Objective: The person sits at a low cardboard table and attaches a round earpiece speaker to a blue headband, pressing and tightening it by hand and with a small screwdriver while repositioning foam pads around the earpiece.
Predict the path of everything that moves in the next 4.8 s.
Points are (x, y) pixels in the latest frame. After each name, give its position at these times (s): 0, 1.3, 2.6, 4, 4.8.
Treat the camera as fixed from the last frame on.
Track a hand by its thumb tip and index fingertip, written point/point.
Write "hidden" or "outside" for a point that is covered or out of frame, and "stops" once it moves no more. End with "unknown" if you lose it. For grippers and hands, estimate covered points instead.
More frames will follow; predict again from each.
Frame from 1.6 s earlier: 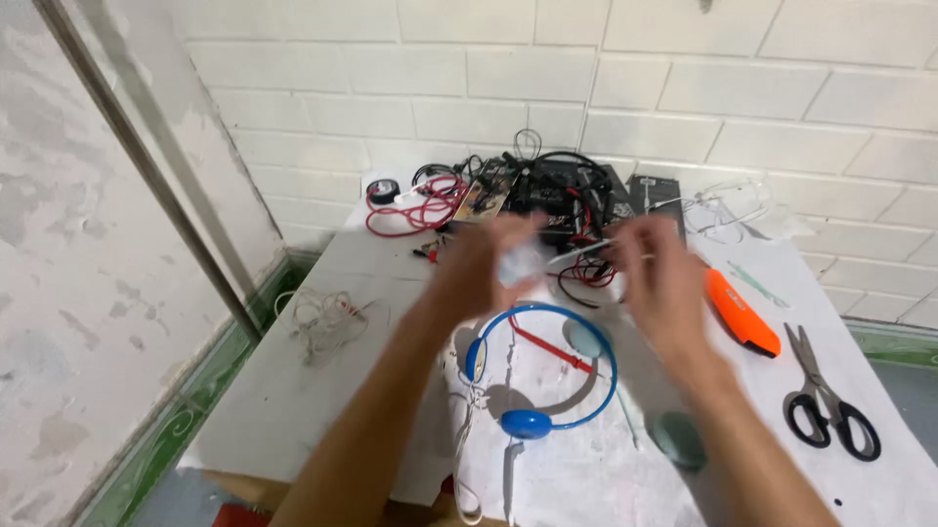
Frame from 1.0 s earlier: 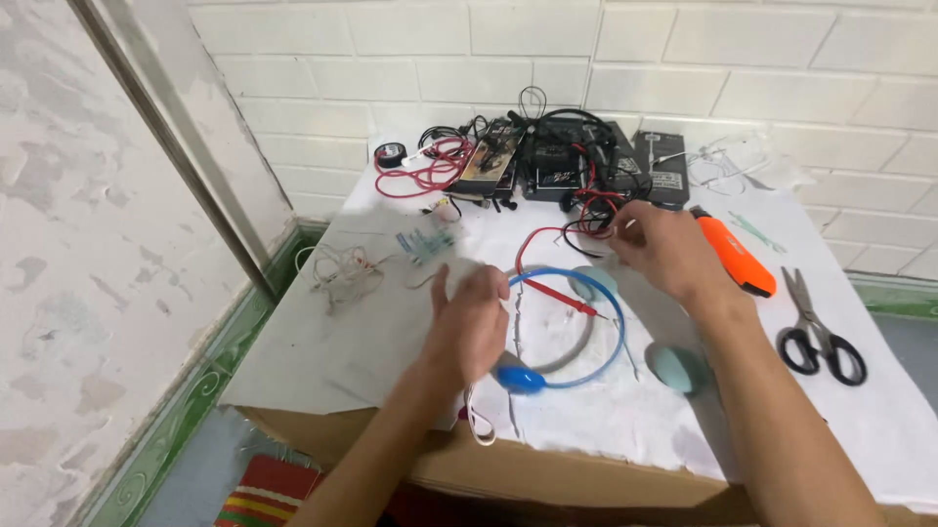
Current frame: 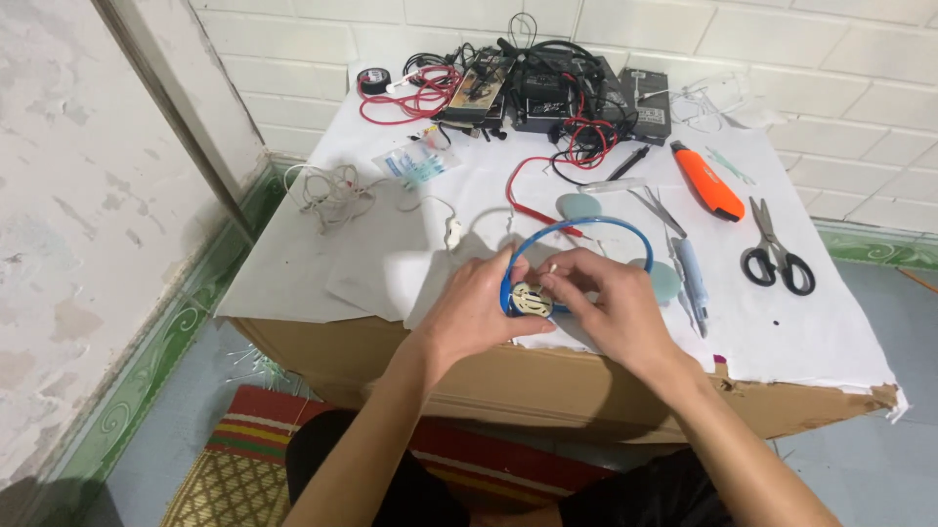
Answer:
blue headphones: (572, 269) (558, 266) (560, 261) (561, 265) (582, 218)
left hand: (552, 330)/(515, 278) (545, 335)/(502, 304) (542, 331)/(520, 264) (542, 329)/(536, 258) (558, 285)/(547, 227)
right hand: (548, 280)/(544, 271) (532, 287)/(531, 277) (533, 295)/(533, 287) (540, 285)/(540, 291) (549, 229)/(565, 193)

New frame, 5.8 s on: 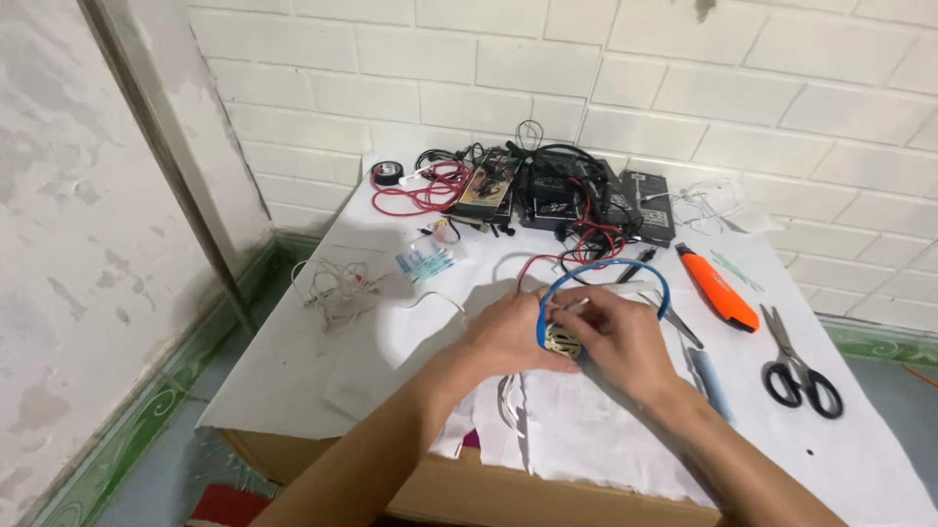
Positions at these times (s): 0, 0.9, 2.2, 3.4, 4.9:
right hand: (553, 320)/(553, 300) (581, 325)/(575, 315) (579, 332)/(567, 323) (560, 337)/(571, 340) (574, 322)/(575, 328)

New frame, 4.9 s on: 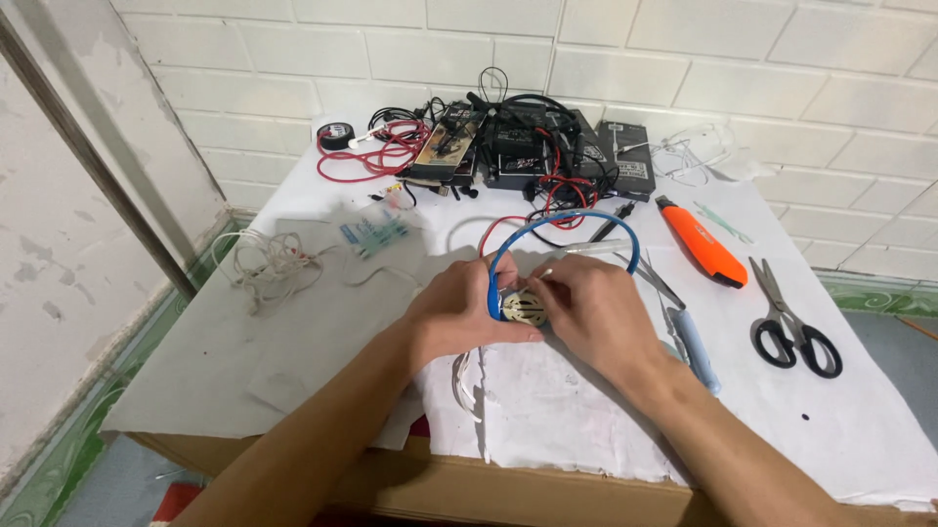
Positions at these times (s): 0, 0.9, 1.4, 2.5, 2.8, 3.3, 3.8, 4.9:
cotton swab: (542, 275) (537, 285) (553, 276) (546, 279) (553, 270) (554, 274) (554, 279) (565, 275)
right hand: (535, 282)/(537, 289) (520, 293)/(518, 291) (547, 285)/(546, 286) (533, 292)/(536, 298) (536, 287)/(540, 290) (546, 293)/(555, 300) (538, 299)/(541, 304) (550, 287)/(567, 313)

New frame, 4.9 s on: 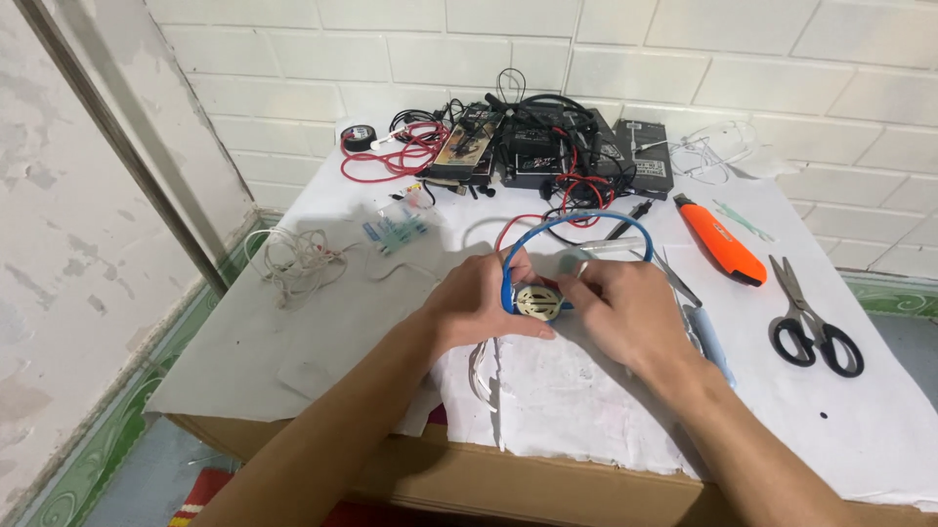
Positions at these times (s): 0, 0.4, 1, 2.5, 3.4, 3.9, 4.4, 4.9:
cotton swab: (580, 271) (573, 273) (559, 285) (559, 279) (553, 274) (555, 271) (554, 271) (549, 266)
right hand: (565, 282)/(581, 308) (562, 286)/(576, 308) (541, 292)/(554, 311) (542, 289)/(548, 287) (546, 285)/(549, 280) (554, 283)/(553, 279) (545, 285)/(552, 277) (545, 282)/(541, 275)

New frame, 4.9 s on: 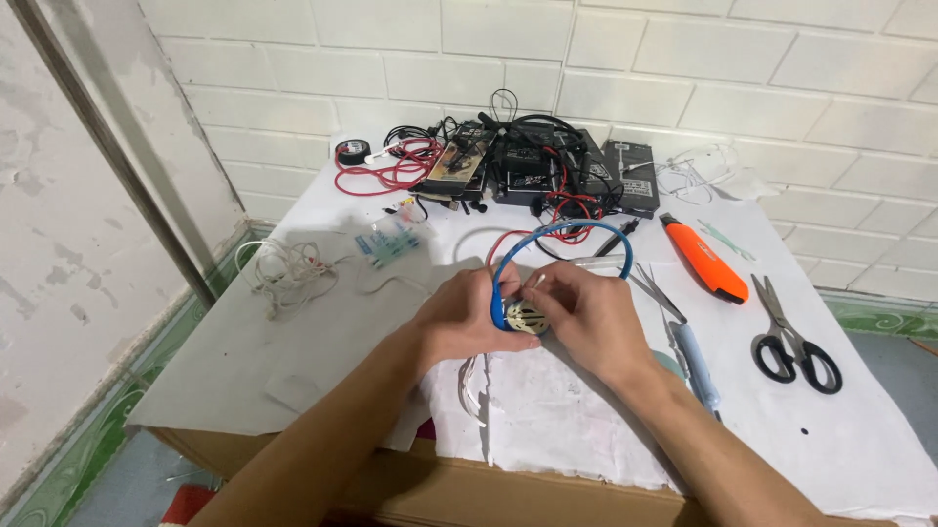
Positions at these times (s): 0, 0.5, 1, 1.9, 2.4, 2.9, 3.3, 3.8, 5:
right hand: (534, 297)/(530, 290) (540, 299)/(540, 295) (536, 291)/(536, 287) (529, 297)/(529, 290) (536, 299)/(535, 295) (540, 298)/(538, 294) (549, 295)/(549, 291) (546, 292)/(548, 287) (529, 305)/(529, 299)

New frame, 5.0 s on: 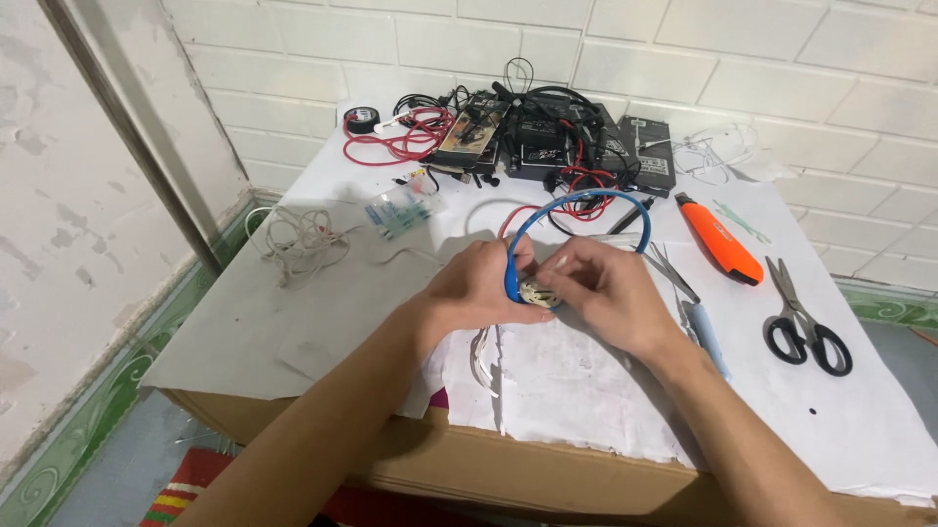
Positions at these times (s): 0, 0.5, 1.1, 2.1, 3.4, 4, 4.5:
blue headphones: (572, 249) (570, 233) (633, 261) (588, 285) (622, 308) (638, 312) (626, 290)
cotton swab: (558, 265) (687, 350) outside (782, 409) hidden hidden hidden
left hand: (544, 317)/(513, 274) (552, 283)/(515, 263) (569, 264)/(565, 280) (556, 263)/(538, 272) (577, 276)/(597, 257) (610, 315)/(622, 258) (593, 367)/(569, 286)
right hand: (544, 281)/(544, 274) (701, 375)/(686, 375) outside (729, 370)/(723, 352) (720, 277)/(699, 299) (728, 189)/(737, 212) (741, 356)/(753, 349)

